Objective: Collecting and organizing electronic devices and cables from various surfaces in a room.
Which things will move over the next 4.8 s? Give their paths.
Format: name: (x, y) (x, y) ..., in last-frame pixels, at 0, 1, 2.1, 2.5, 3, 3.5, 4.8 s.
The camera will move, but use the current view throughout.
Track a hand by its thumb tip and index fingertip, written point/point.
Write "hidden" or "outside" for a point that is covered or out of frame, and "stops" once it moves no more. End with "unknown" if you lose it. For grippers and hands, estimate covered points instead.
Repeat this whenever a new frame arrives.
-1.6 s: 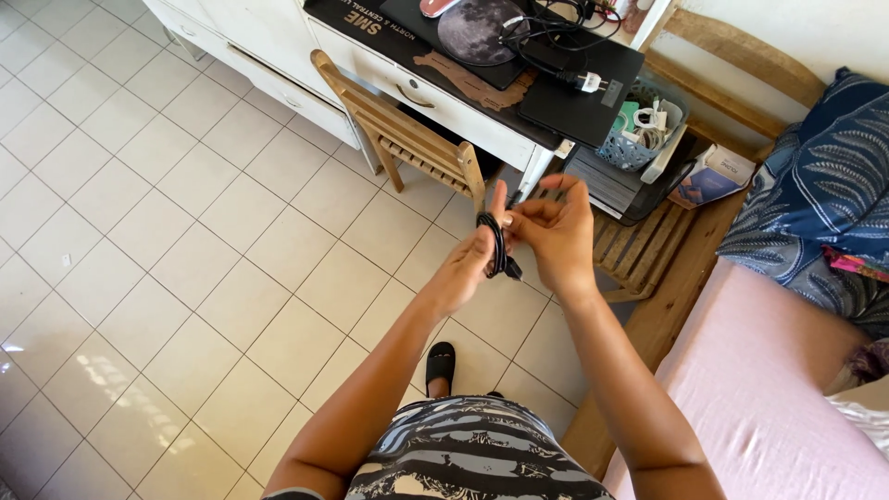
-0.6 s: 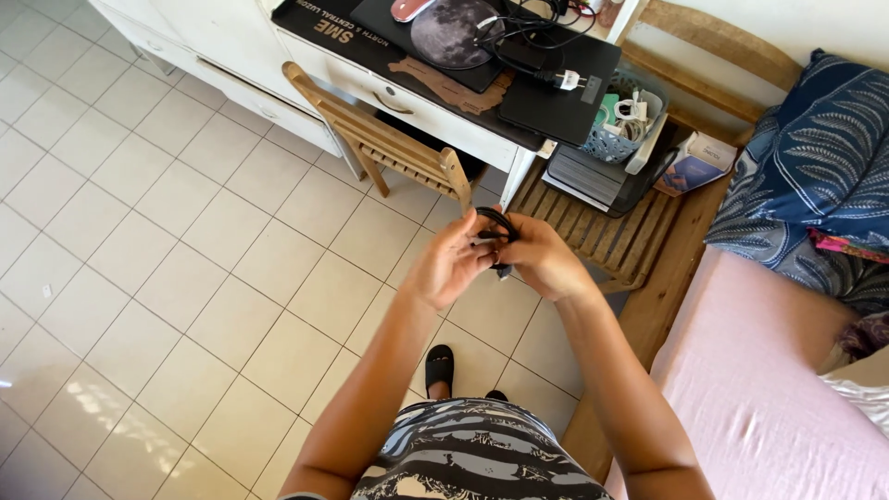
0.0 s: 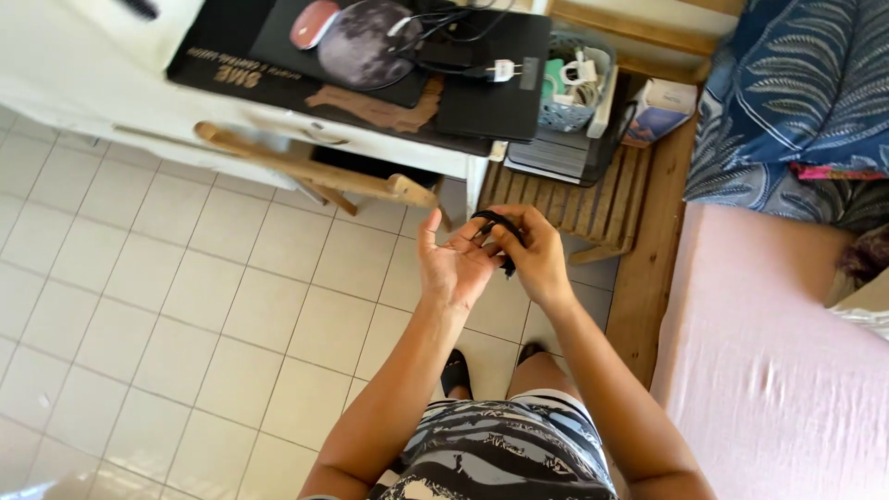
small coiled black cable: (500, 236) (559, 100) (577, 79) stops
black laptop charger with cord: (444, 49) (444, 49) (457, 36) (435, 61) (443, 131) (435, 331) (348, 396)
left hand: (433, 210)/(490, 215) (567, 114)/(550, 102) outside (367, 20)/(382, 40) (23, 51)/(110, 144) (110, 383)/(143, 386) (260, 321)/(204, 260)
right hand: (497, 227)/(499, 210) (570, 98)/(567, 100) (556, 54)/(554, 40) (481, 124)/(492, 47) (449, 173)/(446, 154) (418, 172)/(418, 181) (321, 359)/(265, 286)

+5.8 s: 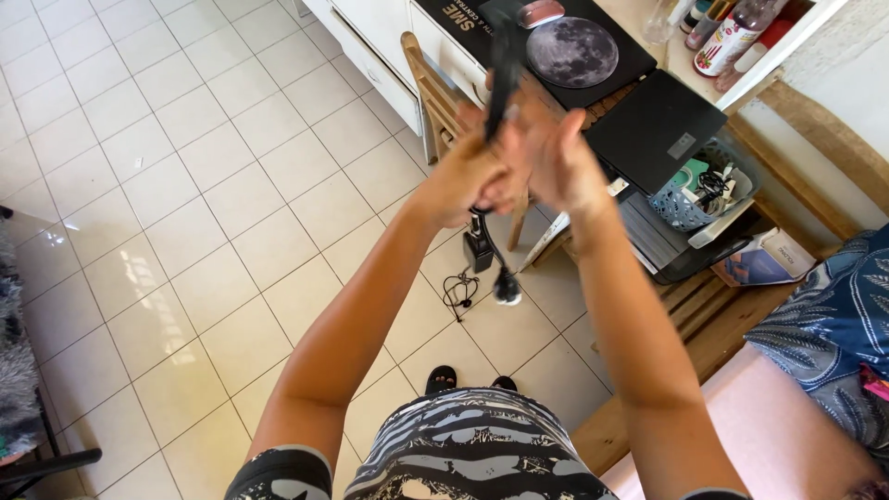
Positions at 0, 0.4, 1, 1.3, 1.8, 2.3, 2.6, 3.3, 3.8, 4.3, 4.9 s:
black laptop charger with cord: (482, 208) (422, 188) (438, 229) (479, 224) (453, 205) (472, 207) (477, 224) (484, 178) (450, 146) (438, 151) (470, 240)
left hand: (507, 138)/(508, 166) outside/(337, 67) (392, 143)/(394, 164) (471, 243)/(482, 217) (473, 252)/(473, 204) (472, 260)/(496, 217) (449, 259)/(496, 258) (479, 191)/(454, 142) (499, 207)/(487, 185) (458, 132)/(468, 154) (489, 252)/(509, 251)
right hand: (564, 138)/(478, 104) (490, 233)/(456, 265) (560, 152)/(560, 156) (533, 34)/(535, 45) (499, 103)/(496, 114) (497, 201)/(464, 171) (470, 180)/(464, 129) (503, 110)/(513, 114) (442, 144)/(479, 124) (454, 260)/(442, 239) (499, 228)/(479, 202)

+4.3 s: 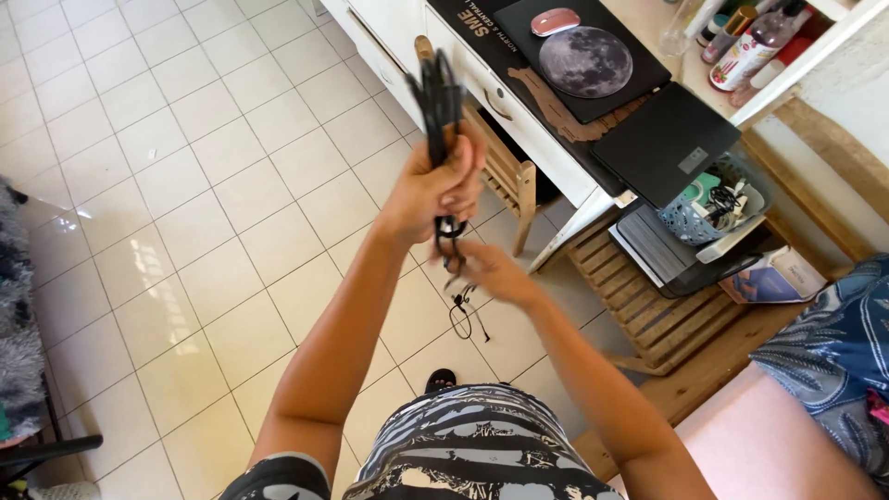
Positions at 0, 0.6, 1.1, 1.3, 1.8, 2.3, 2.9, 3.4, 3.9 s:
black laptop charger with cord: (444, 160) (473, 249) (466, 229) (429, 204) (379, 201) (464, 221) (473, 218) (356, 171) (415, 209)
left hand: (464, 143)/(473, 165) (491, 262)/(511, 261) (477, 232)/(485, 244) (389, 166)/(434, 181) (338, 163)/(393, 186) (493, 240)/(498, 213) (493, 229)/(498, 231) (337, 139)/(361, 168) (383, 199)/(425, 207)
right hand: (457, 268)/(445, 246) (502, 238)/(483, 212) (497, 200)/(514, 147) (492, 273)/(484, 262) (479, 311)/(477, 303) (441, 168)/(455, 150) (489, 150)/(496, 144) (474, 295)/(477, 289) (453, 205)/(453, 199)

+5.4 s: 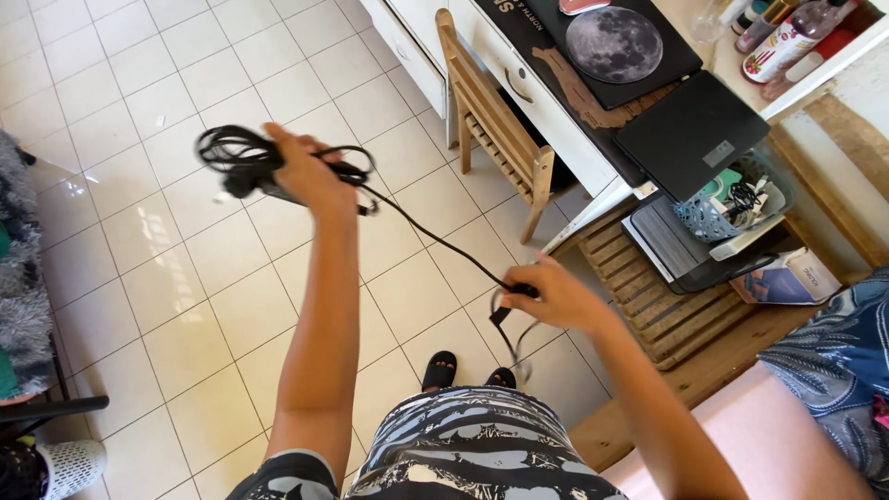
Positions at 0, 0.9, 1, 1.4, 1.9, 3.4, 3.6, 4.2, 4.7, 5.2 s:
black laptop charger with cord: (278, 167) (487, 263) (487, 262) (494, 266) (487, 227) (496, 245) (487, 235) (490, 246) (458, 226) (467, 242)
left hand: (267, 121)/(300, 150) (488, 251)/(505, 286) (497, 245)/(503, 286) (481, 234)/(512, 286) (503, 217)/(513, 227) (520, 250)/(509, 252) (508, 243)/(511, 241) (520, 260)/(527, 240) (482, 222)/(484, 226) (497, 237)/(494, 237)
right hand: (503, 301)/(507, 290) (557, 157)/(561, 141) (554, 161)/(561, 150) (518, 173)/(530, 167) (520, 186)/(521, 199) (501, 198)/(521, 190) (531, 191)/(530, 177) (535, 192)/(536, 184) (538, 239)/(531, 230) (502, 269)/(513, 253)

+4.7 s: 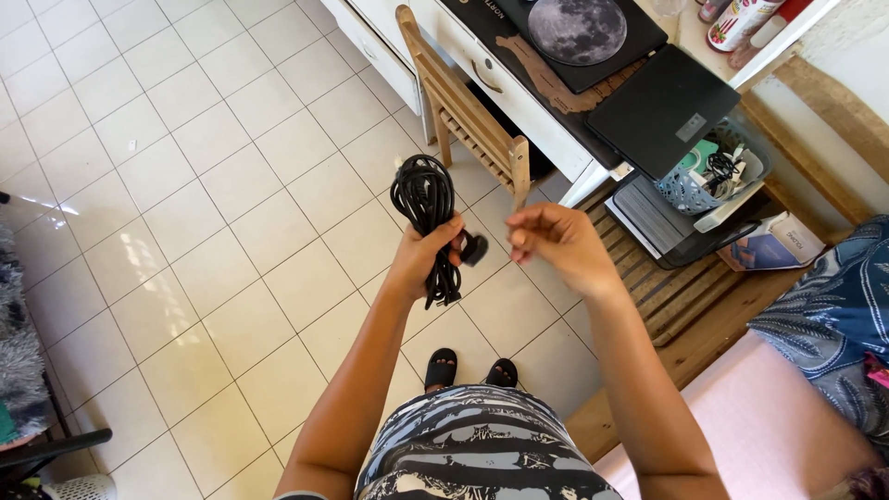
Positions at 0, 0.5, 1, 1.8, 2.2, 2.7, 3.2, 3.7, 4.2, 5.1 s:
black laptop charger with cord: (433, 226) (443, 242) (435, 234) (433, 226) (445, 237) (516, 286) (504, 299) (504, 221) (480, 196) (493, 254)
left hand: (457, 220)/(460, 224) (473, 234)/(470, 234) (421, 217)/(462, 210) (455, 210)/(456, 218) (464, 223)/(468, 240) (519, 299)/(549, 294) (500, 326)/(489, 313) (490, 238)/(493, 234) (502, 202)/(489, 198) (498, 247)/(502, 253)
right hand: (513, 232)/(506, 223) (481, 267)/(490, 249) (626, 193)/(611, 197) (565, 238)/(562, 230) (559, 233)/(551, 230) (498, 167)/(494, 160) (513, 246)/(516, 258) (510, 200)/(506, 202) (573, 160)/(570, 158) (524, 247)/(531, 253)

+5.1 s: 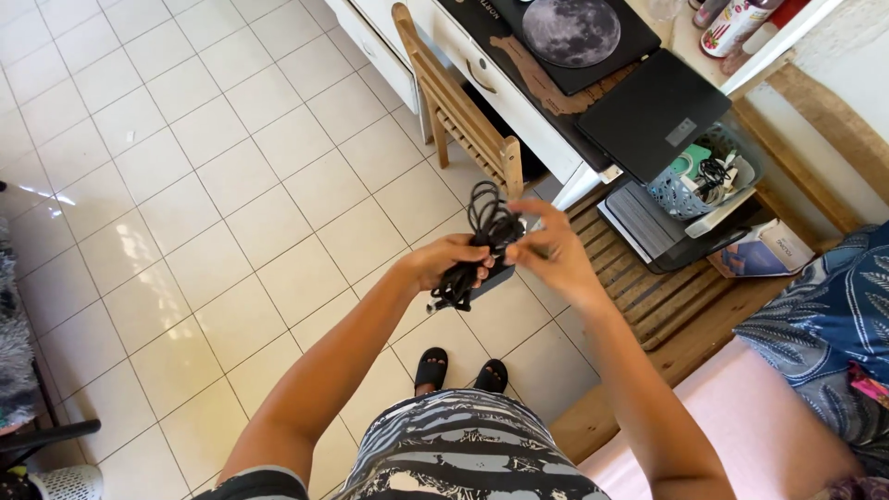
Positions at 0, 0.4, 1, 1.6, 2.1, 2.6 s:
black laptop charger with cord: (479, 254) (499, 273) (535, 271) (465, 184) (395, 81) outside
left hand: (485, 248)/(490, 253) (507, 291)/(499, 288) (534, 287)/(540, 260) (461, 179)/(461, 195) (393, 66)/(390, 67) outside
right hand: (510, 249)/(516, 255) (508, 246)/(515, 245) (528, 238)/(542, 245) (475, 184)/(480, 195) (411, 92)/(405, 92) (463, 4)/(460, 10)

